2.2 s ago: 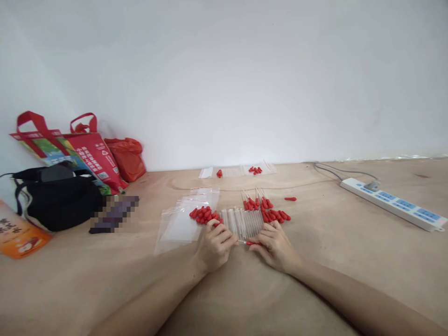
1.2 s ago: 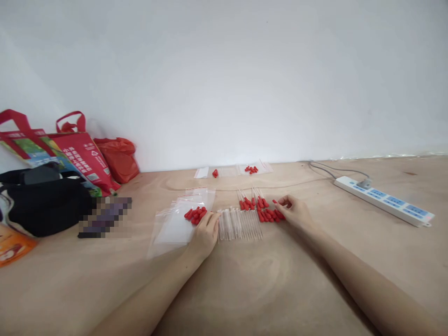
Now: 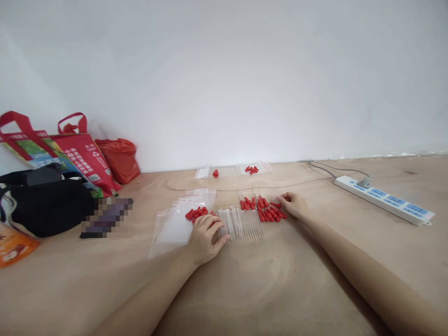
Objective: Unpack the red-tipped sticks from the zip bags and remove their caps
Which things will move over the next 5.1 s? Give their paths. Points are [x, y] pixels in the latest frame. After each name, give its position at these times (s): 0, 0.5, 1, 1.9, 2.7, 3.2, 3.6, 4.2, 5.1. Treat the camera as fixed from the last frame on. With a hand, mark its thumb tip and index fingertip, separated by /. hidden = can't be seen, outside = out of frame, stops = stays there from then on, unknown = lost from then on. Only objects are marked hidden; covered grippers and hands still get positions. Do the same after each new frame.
red rubber cap: hidden [266, 200] [250, 217] [244, 242] [271, 197] [272, 206] [275, 205] hidden hidden
clear glass tube: hidden [262, 193] [237, 211] [235, 242] [230, 214] [247, 221] hidden hidden hidden
red rubber cap: hidden hidden hidden hidden hidden hidden hidden [261, 201] [247, 239]
clear glass tube: hidden hidden hidden hidden hidden hidden hidden [257, 193] [236, 240]
left hand: [227, 234]/[226, 227] [226, 233]/[225, 229] [224, 229]/[224, 212] [231, 238]/[231, 242] [225, 222]/[233, 216] [250, 228]/[248, 229] [256, 245]/[250, 227] [231, 239]/[229, 226] [234, 240]/[235, 240]
right hand: [277, 196]/[279, 203] [265, 199]/[270, 205] [252, 216]/[253, 220] [246, 242]/[248, 244] [274, 201]/[272, 196] [272, 205]/[273, 208] [270, 201]/[272, 206] [261, 198]/[267, 204] [246, 242]/[244, 238]

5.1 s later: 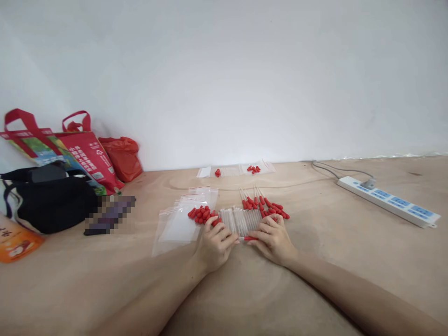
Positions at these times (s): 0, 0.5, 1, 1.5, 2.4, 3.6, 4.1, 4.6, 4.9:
red rubber cap: [250, 238] [250, 247] [268, 215] [266, 202] hidden hidden hidden hidden hidden
clear glass tube: [239, 239] [239, 246] [226, 224] [246, 215] hidden hidden hidden hidden hidden
red rubber cap: hidden hidden hidden hidden [267, 201] [248, 240] [249, 244] [266, 240] [273, 207]
clear glass tube: hidden hidden hidden hidden [262, 193] [237, 240] [239, 243] [231, 234] [231, 218]
left hand: [237, 239]/[238, 239] [237, 244]/[236, 246] [219, 232]/[225, 225] [247, 220]/[246, 224] [250, 245]/[244, 225] [235, 239]/[236, 241] [236, 242]/[235, 245] [229, 236]/[229, 239] [224, 228]/[232, 218]
right hand: [249, 241]/[247, 237] [253, 250]/[252, 251] [275, 221]/[267, 212] [266, 201]/[269, 203] [266, 199]/[272, 203] [251, 240]/[250, 240] [256, 246]/[257, 250] [266, 242]/[269, 247] [273, 210]/[267, 208]

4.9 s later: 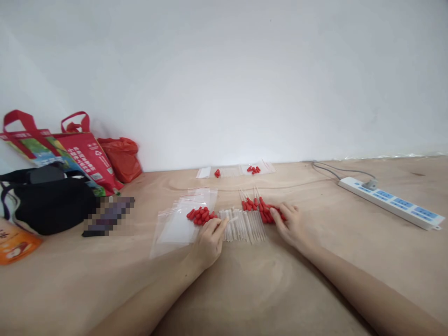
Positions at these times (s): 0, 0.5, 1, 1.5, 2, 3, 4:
clear glass tube: [230, 220] [252, 221] hidden hidden hidden hidden hidden
red rubber cap: hidden hidden [262, 201] [262, 200] [266, 192] [249, 237] [260, 233]
clear glass tube: hidden hidden [259, 192] [258, 192] [259, 183] [238, 238] [231, 235]
left hand: [223, 230]/[231, 220] [253, 226]/[255, 231] [262, 247]/[259, 231] [257, 241]/[254, 229] [256, 245]/[252, 230] [233, 237]/[234, 240] [222, 235]/[225, 238]
right hand: [273, 212]/[267, 209] [275, 202]/[276, 204] [272, 202]/[273, 207] [262, 197]/[268, 200] [262, 188]/[267, 193] [250, 239]/[247, 236] [266, 235]/[261, 237]

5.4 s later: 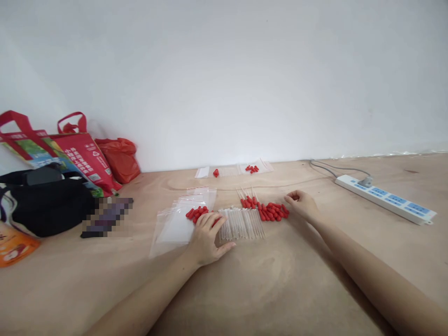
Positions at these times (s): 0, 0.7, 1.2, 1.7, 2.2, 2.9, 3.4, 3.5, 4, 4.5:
red rubber cap: hidden [248, 201] [257, 226] [253, 238] [267, 228] [284, 200] [282, 206] [282, 206] [281, 203] hidden
clear glass tube: hidden [244, 194] [240, 228] [240, 238] [223, 233] [238, 214] hidden hidden hidden hidden
left hand: [234, 243]/[229, 221] [226, 242]/[220, 215] [228, 233]/[229, 217] [236, 239]/[240, 237] [220, 234]/[222, 237] [240, 219]/[243, 221] [261, 235]/[249, 226] [263, 238]/[249, 226] [235, 233]/[232, 223] [224, 227]/[223, 226]
right hand: [286, 198]/[286, 201] [248, 199]/[254, 202] [262, 227]/[263, 228] [252, 238]/[250, 235] [267, 232]/[264, 233] [285, 203]/[287, 205] [281, 207]/[281, 208] [281, 206]/[281, 208] [277, 201]/[277, 202] [244, 199]/[251, 207]

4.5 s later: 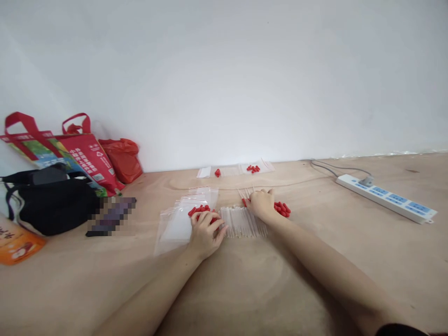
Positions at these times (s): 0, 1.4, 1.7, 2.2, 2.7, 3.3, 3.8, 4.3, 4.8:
red rubber cap: [249, 201] [251, 240] [263, 229] [286, 196] [283, 202] [286, 199] hidden hidden hidden
clear glass tube: [246, 193] [241, 240] [234, 234] [246, 211] [260, 219] hidden hidden hidden hidden
left hand: [226, 225]/[226, 224] [238, 238]/[238, 242] [227, 235]/[229, 237] [247, 214]/[254, 212] [269, 234]/[261, 228] [249, 248]/[243, 225] [262, 239]/[255, 223] [258, 239]/[252, 223] [250, 235]/[246, 222]
right hand: [246, 198]/[253, 206] [256, 241]/[254, 243] [270, 230]/[262, 226] [288, 199]/[289, 200] [285, 202]/[286, 205] [285, 196]/[283, 198] [257, 198]/[261, 198] unknown

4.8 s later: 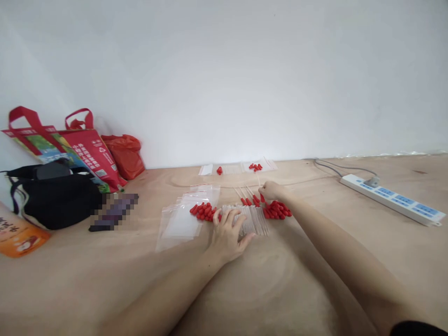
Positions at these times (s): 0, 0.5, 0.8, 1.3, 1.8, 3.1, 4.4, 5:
red rubber cap: [262, 197] [261, 228] [260, 235] [274, 230] [291, 198] hidden hidden hidden
clear glass tube: [260, 188] [247, 230] [248, 236] [234, 229] [243, 209] hidden hidden hidden
red rubber cap: hidden hidden hidden hidden hidden [255, 197] [255, 235] [256, 241]
clear glass tube: hidden hidden hidden hidden hidden [250, 189] [241, 236] [244, 241]
left hand: [252, 234]/[248, 220] [242, 232]/[245, 224] [243, 235]/[243, 238] [231, 231]/[231, 234] [241, 215]/[247, 214] [234, 232]/[233, 225] [239, 236]/[241, 235] [238, 240]/[237, 242]
right hand: [259, 190]/[262, 195] [262, 231]/[257, 231] [258, 238]/[258, 235] [273, 231]/[272, 233] [295, 199]/[296, 195] [281, 189]/[280, 192] [255, 237]/[250, 230] [260, 244]/[258, 245]

